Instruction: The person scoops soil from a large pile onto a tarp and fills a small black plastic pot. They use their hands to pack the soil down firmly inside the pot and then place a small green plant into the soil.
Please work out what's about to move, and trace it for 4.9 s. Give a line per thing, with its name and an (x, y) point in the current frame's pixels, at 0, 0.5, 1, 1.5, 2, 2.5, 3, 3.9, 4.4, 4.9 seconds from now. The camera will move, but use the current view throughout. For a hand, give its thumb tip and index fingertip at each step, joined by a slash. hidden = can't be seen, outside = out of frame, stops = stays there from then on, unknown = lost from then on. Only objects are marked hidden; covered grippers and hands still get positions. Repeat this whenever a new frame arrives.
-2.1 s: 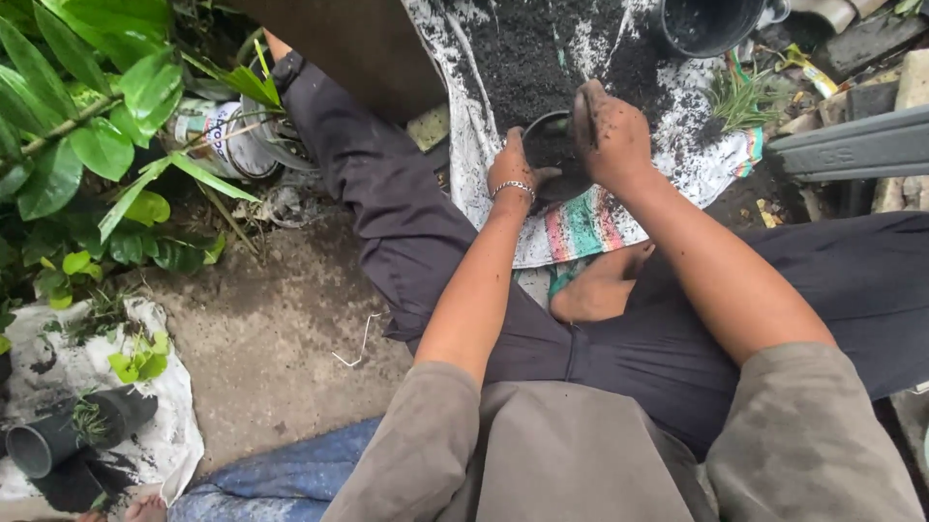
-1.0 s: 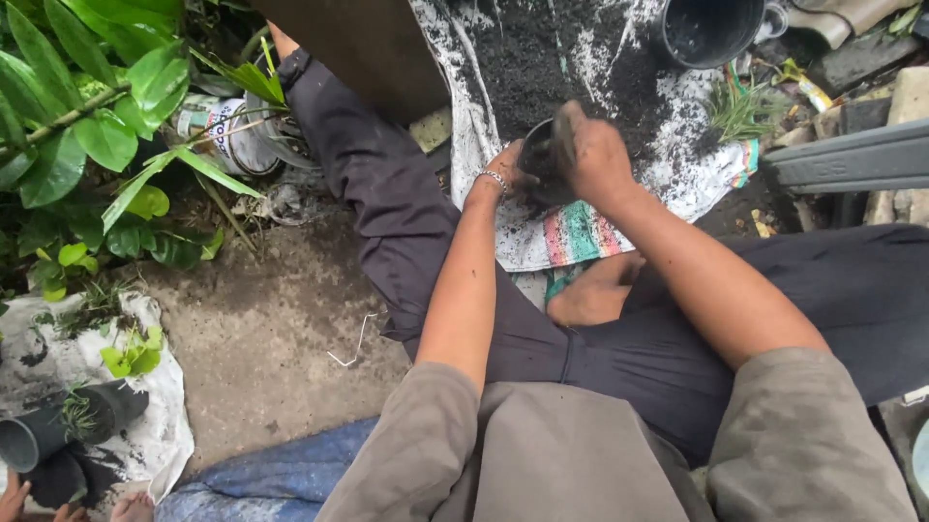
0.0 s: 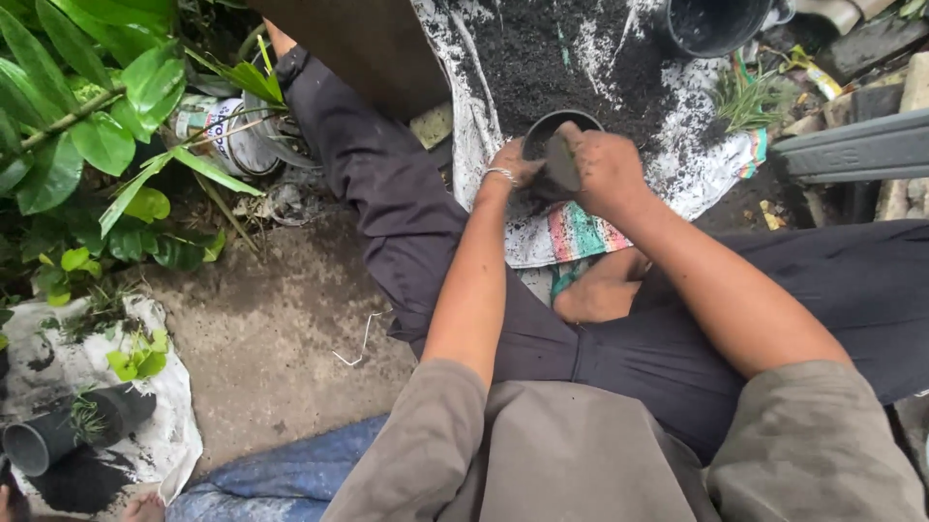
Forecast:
small trowel with green and black handle: (562, 162) (597, 145) (583, 136) (588, 138) (565, 141) (579, 152) (599, 145) (559, 186) (594, 154) (612, 133)
left hand: (546, 161)/(541, 155) (546, 167)/(492, 103) (551, 176)/(505, 98) (551, 173)/(518, 127) (540, 171)/(530, 152) (542, 170)/(501, 117) (544, 185)/(511, 110) (544, 161)/(500, 104) (531, 143)/(534, 129) (525, 140)/(521, 121)
right hand: (559, 157)/(560, 123) (584, 152)/(590, 116) (580, 123)/(586, 108) (585, 122)/(593, 124) (573, 149)/(573, 107) (582, 145)/(585, 122) (591, 133)/(591, 135) (559, 175)/(557, 159) (580, 141)/(595, 137) (607, 129)/(616, 119)

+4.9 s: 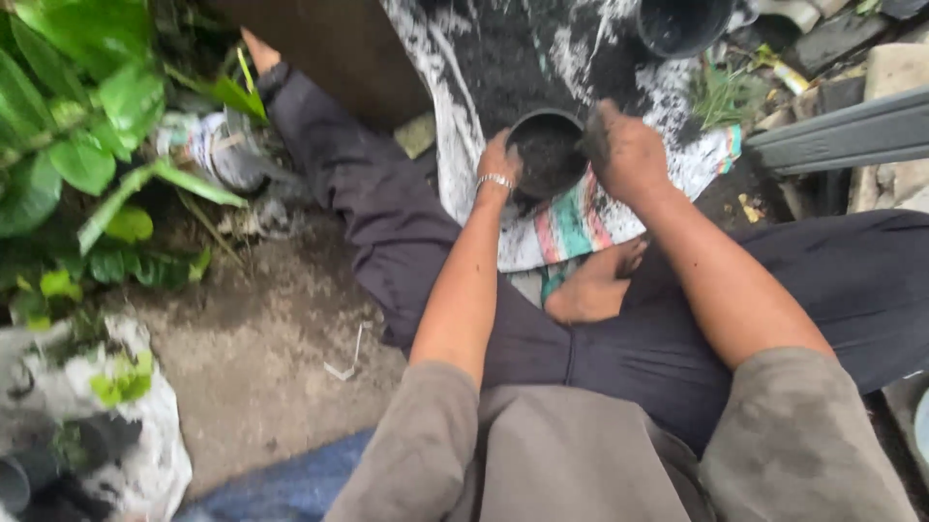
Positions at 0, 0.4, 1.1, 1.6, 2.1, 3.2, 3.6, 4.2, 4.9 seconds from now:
small trowel with green and black handle: (597, 138) (586, 143) (595, 111) (579, 109) (535, 103) (522, 151) (521, 147) (528, 167) (549, 196)
left hand: (513, 149)/(508, 131) (512, 151)/(508, 132) (514, 153)/(518, 137) (513, 157)/(512, 139) (514, 156)/(516, 138) (515, 142)/(522, 138) (516, 147)/(514, 148) (517, 139)/(515, 136) (526, 156)/(519, 150)
right hand: (591, 134)/(599, 124) (584, 140)/(594, 115) (593, 94)/(607, 78) (575, 95)/(575, 96) (546, 114)/(545, 93) (533, 145)/(530, 116) (545, 169)/(528, 117) (547, 166)/(550, 159) (553, 192)/(549, 160)

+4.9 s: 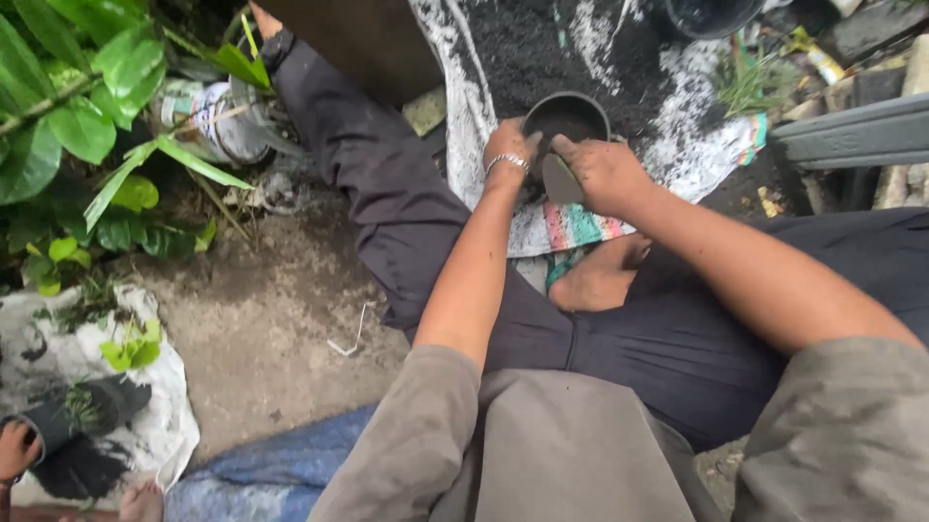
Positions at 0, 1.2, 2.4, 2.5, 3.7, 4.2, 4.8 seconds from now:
small black plastic pot: (566, 130) (562, 138) (563, 146) stops
small trowel with green and black handle: (560, 178) (600, 135) (612, 109) (609, 115) (588, 122) (610, 112) (597, 128)
left hand: (539, 135)/(532, 128) (533, 141)/(534, 128) (556, 172)/(510, 88) (556, 172)/(511, 87) (543, 154)/(529, 139) (547, 152)/(531, 138) (551, 155)/(534, 138)
right hand: (565, 174)/(563, 140) (592, 137)/(607, 118) (601, 105)/(613, 98) (596, 105)/(609, 108) (567, 114)/(588, 120) (577, 126)/(585, 130) (579, 120)/(584, 132)

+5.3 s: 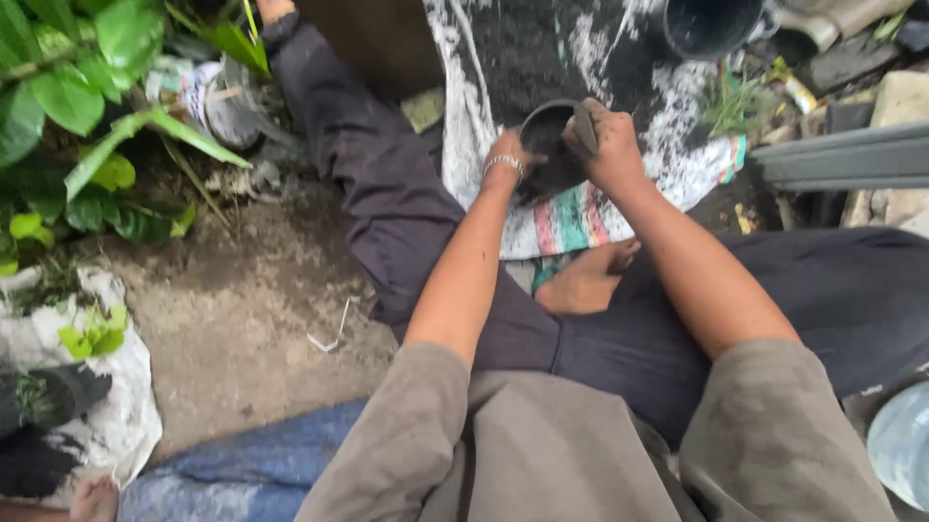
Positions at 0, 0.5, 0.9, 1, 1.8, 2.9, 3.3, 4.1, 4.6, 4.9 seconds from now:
small trowel with green and black handle: (585, 129) (599, 96) (591, 117) (572, 110) (562, 128) (593, 136) (599, 120) (581, 115) (578, 134) (564, 136)
left hand: (534, 154)/(528, 146) (552, 153)/(540, 139) (526, 109)/(540, 104) (523, 115)/(531, 104) (525, 101)/(517, 108) (545, 146)/(532, 127) (526, 154)/(526, 133) (531, 158)/(525, 141) (528, 99)/(526, 108) (517, 93)/(539, 103)
right hand: (567, 120)/(580, 129) (577, 96)/(580, 99) (567, 115)/(576, 122) (554, 124)/(565, 121) (559, 116)/(561, 120) (574, 127)/(582, 141) (586, 118)/(589, 132) (564, 126)/(572, 123) (548, 131)/(570, 109) (543, 138)/(552, 122)

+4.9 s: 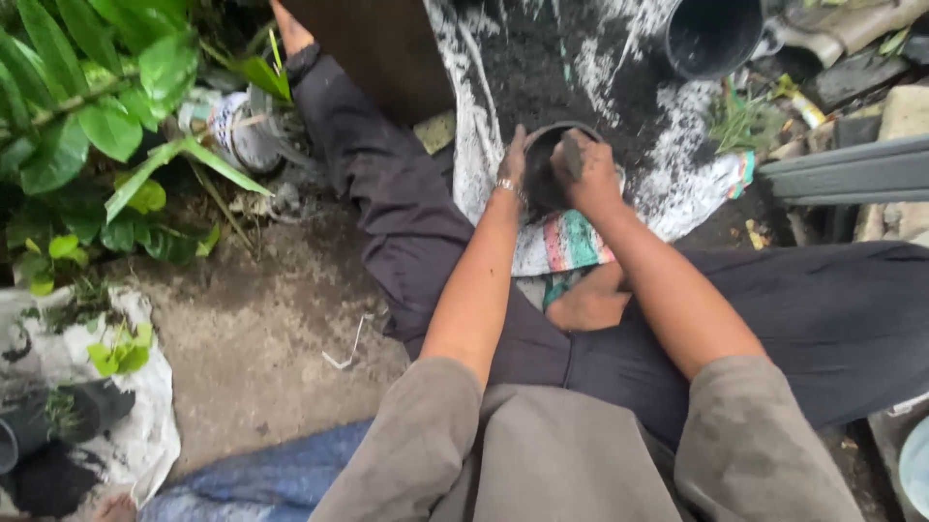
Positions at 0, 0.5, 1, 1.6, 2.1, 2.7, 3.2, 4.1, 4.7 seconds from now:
small black plastic pot: (556, 164) (567, 170) (571, 159) (573, 165) (578, 161) (572, 166) (570, 174) (587, 180) (601, 156)
small trowel with green and black handle: (572, 158) (625, 118) (684, 141) (681, 150) stops
left hand: (526, 117)/(547, 126) (534, 129)/(555, 134) (568, 170)/(540, 145) (568, 187)/(533, 140) (575, 181)/(545, 132) (571, 182)/(560, 143) (522, 124)/(547, 103) (607, 195)/(598, 153) (612, 199)/(611, 130)
right hand: (551, 161)/(560, 145) (614, 93)/(598, 117) (681, 167)/(703, 170) (608, 96)/(649, 57) (616, 133)/(618, 111) (634, 100)/(650, 103) (586, 110)/(576, 115) (601, 85)/(599, 87) (545, 112)/(534, 68)

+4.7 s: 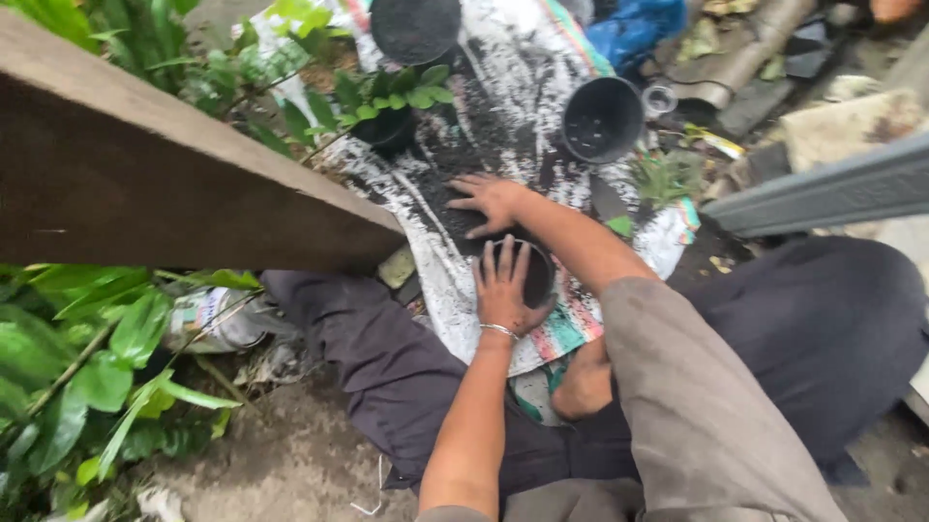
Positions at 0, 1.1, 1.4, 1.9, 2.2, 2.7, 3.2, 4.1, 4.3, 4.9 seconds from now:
small black plastic pot: (525, 273) (525, 317) (518, 332) (518, 332) (518, 332) (518, 332) (518, 332) (516, 285) (512, 287) (488, 318)
handful of dark soil: hidden hidden (514, 384) (503, 423) (491, 393) (491, 383) (498, 403) (470, 365) stops
left hand: (553, 302)/(528, 245) (522, 284)/(514, 259) (469, 278)/(487, 254) (471, 287)/(492, 258) (463, 289)/(487, 261) (463, 278)/(488, 251) (459, 275)/(491, 244) (489, 270)/(489, 264) (486, 276)/(487, 266) (473, 295)/(480, 279)
right hand: (469, 237)/(448, 204) (531, 209)/(533, 212) (505, 261)/(501, 255) (496, 291)/(490, 288) (502, 296)/(490, 279) (505, 290)/(497, 260) (528, 275)/(490, 256) (528, 246)/(541, 214) (525, 250)/(537, 223) (471, 252)/(473, 222)

